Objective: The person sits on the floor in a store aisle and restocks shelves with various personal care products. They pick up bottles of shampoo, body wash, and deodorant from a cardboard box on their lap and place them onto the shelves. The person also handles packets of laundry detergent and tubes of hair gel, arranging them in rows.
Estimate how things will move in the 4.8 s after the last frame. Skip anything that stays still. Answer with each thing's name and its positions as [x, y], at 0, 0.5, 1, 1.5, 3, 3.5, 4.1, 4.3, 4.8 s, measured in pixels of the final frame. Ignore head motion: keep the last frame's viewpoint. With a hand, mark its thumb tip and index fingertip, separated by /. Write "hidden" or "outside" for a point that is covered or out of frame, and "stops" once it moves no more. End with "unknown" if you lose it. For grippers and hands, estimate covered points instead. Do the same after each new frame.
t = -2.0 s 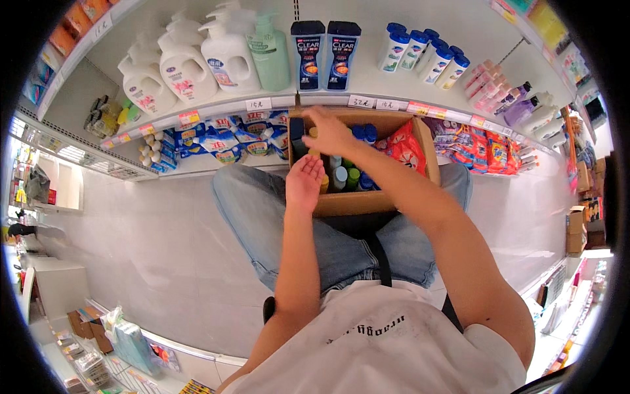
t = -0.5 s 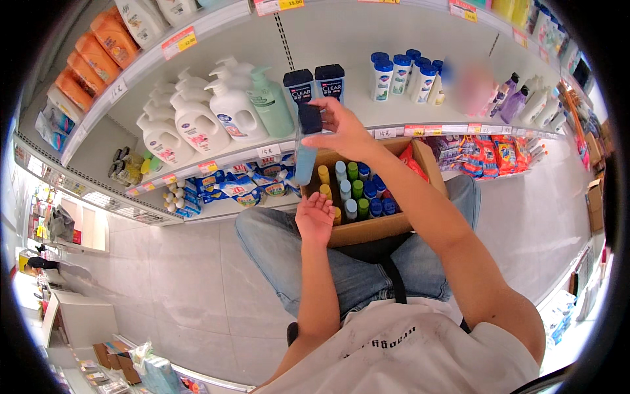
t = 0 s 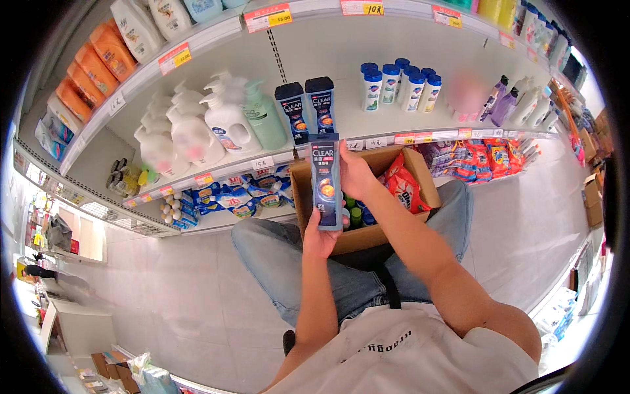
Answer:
dark blue Clear shampoo bottle: [327, 182] [359, 143] [358, 97] [348, 105] stops
yellow shampoo bottle: [318, 199] [318, 199] [318, 199] [318, 199] [329, 212] [293, 193] [287, 199] [287, 201] [310, 200]
yellow shampoo bottle: [311, 196] [311, 196] [311, 196] [311, 196] [311, 196] [311, 196] [314, 197] [315, 198] [337, 179]
left hand: [312, 206]/[329, 195] [325, 205]/[331, 195] [317, 206]/[323, 200] [311, 207]/[318, 201] [315, 206]/[311, 196] [313, 206]/[301, 198] [306, 206]/[295, 198] [303, 208]/[294, 201] [320, 214]/[318, 201]
right hand: [345, 139]/[316, 146] [355, 141]/[357, 128] [355, 99]/[359, 84] [346, 108]/[345, 98] [335, 199]/[334, 192] [310, 175]/[315, 165] [319, 203]/[323, 196] [324, 192]/[326, 182] [350, 151]/[345, 150]

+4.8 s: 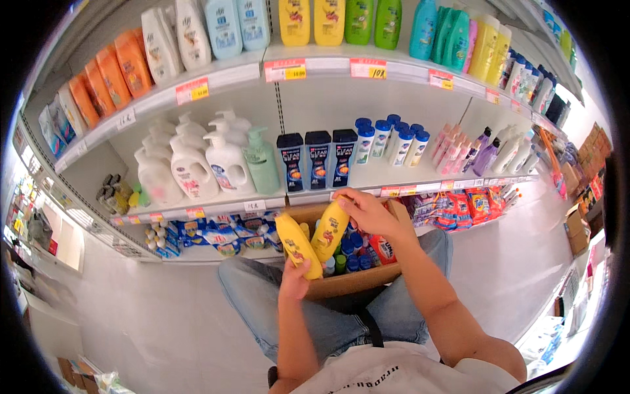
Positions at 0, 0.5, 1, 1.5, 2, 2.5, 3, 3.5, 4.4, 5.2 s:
yellow shampoo bottle: [298, 245] [318, 240] [320, 237] [327, 238] [334, 237] [333, 238] [325, 232] [340, 228] [335, 14] hidden
yellow shampoo bottle: [331, 229] [343, 215] outside [304, 16] [295, 15] stops
left hand: [308, 260]/[306, 247] [332, 258]/[326, 241] [335, 255]/[327, 235] [341, 256]/[336, 238] [347, 256]/[342, 240] [347, 255]/[342, 241] [341, 258]/[332, 237] [346, 260]/[345, 243] [329, 247]/[334, 241] [292, 249]/[294, 249]
right hand: [341, 203]/[336, 201] [335, 208]/[340, 181] outside [298, 29]/[311, 18] [295, 44]/[315, 30] [291, 47]/[316, 32] [322, 104]/[331, 94] [335, 231]/[336, 214] [326, 38]/[337, 30] [305, 236]/[308, 223]

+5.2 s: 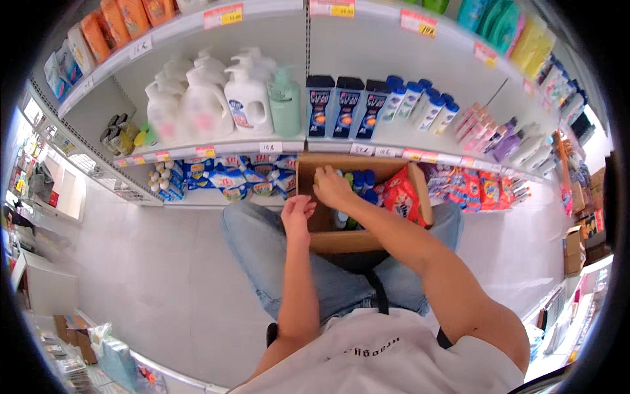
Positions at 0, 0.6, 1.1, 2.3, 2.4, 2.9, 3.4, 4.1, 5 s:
yellow shampoo bottle: [319, 179] [316, 190] [354, 203] outside outside outside outside outside outside
left hand: [302, 198]/[303, 198] [303, 197]/[304, 197] [321, 189]/[339, 196] [339, 198]/[342, 200] [333, 198]/[335, 199] [332, 196]/[334, 197] [331, 195]/[335, 197] [328, 197]/[331, 198] [326, 200]/[326, 200]
right hand: [316, 185]/[320, 173] [312, 179]/[316, 175] [384, 179]/[376, 176] outside outside outside outside outside [336, 217]/[347, 210]

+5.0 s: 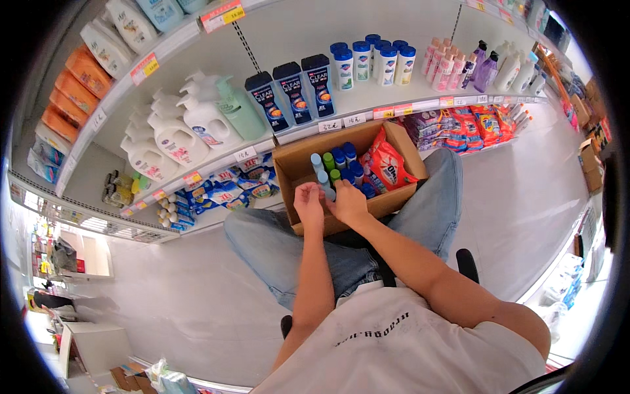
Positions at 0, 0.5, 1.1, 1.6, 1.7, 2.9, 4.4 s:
light blue shampoo bottle: [331, 194] [328, 195] [328, 195] [334, 188] [334, 189] [336, 182] outside
right hand: [330, 198]/[338, 188] [328, 202]/[336, 196] [334, 187]/[341, 184] [354, 170]/[350, 175] [355, 169]/[352, 174] [334, 187]/[341, 168] outside

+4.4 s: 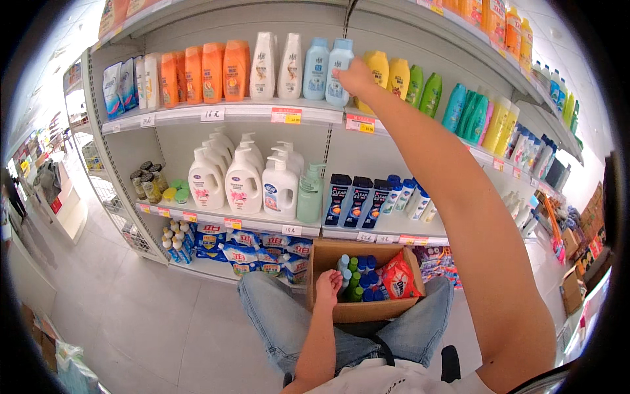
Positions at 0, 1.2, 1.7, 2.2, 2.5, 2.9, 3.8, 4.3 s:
right hand: [332, 74]/[349, 70] [340, 98]/[347, 78] [322, 105]/[331, 91] [316, 107]/[327, 99] [323, 112]/[330, 99] [358, 246]/[359, 238] [337, 280]/[338, 275] [334, 284]/[336, 280]

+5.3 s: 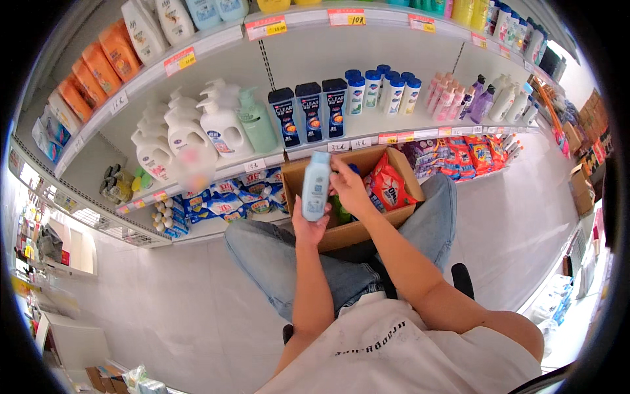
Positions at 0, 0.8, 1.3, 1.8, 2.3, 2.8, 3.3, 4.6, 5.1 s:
light blue shampoo bottle: [316, 186] [295, 187] [295, 184] [291, 185] [303, 182] stops
light blue shampoo bottle: hidden [322, 179] [319, 183] [327, 171] [333, 169] [327, 169] outside outside outside
left hand: [297, 196]/[317, 188] [284, 202]/[298, 185] [303, 201]/[304, 186] [298, 197]/[300, 189] [307, 199]/[314, 190] [311, 196]/[316, 190] stops
right hand: [333, 176]/[330, 161] [323, 182]/[326, 173] [319, 189]/[323, 178] [340, 144]/[339, 137] [338, 136]/[336, 135] [322, 174]/[323, 161] outside [213, 22]/[233, 13] [222, 13]/[228, 9]

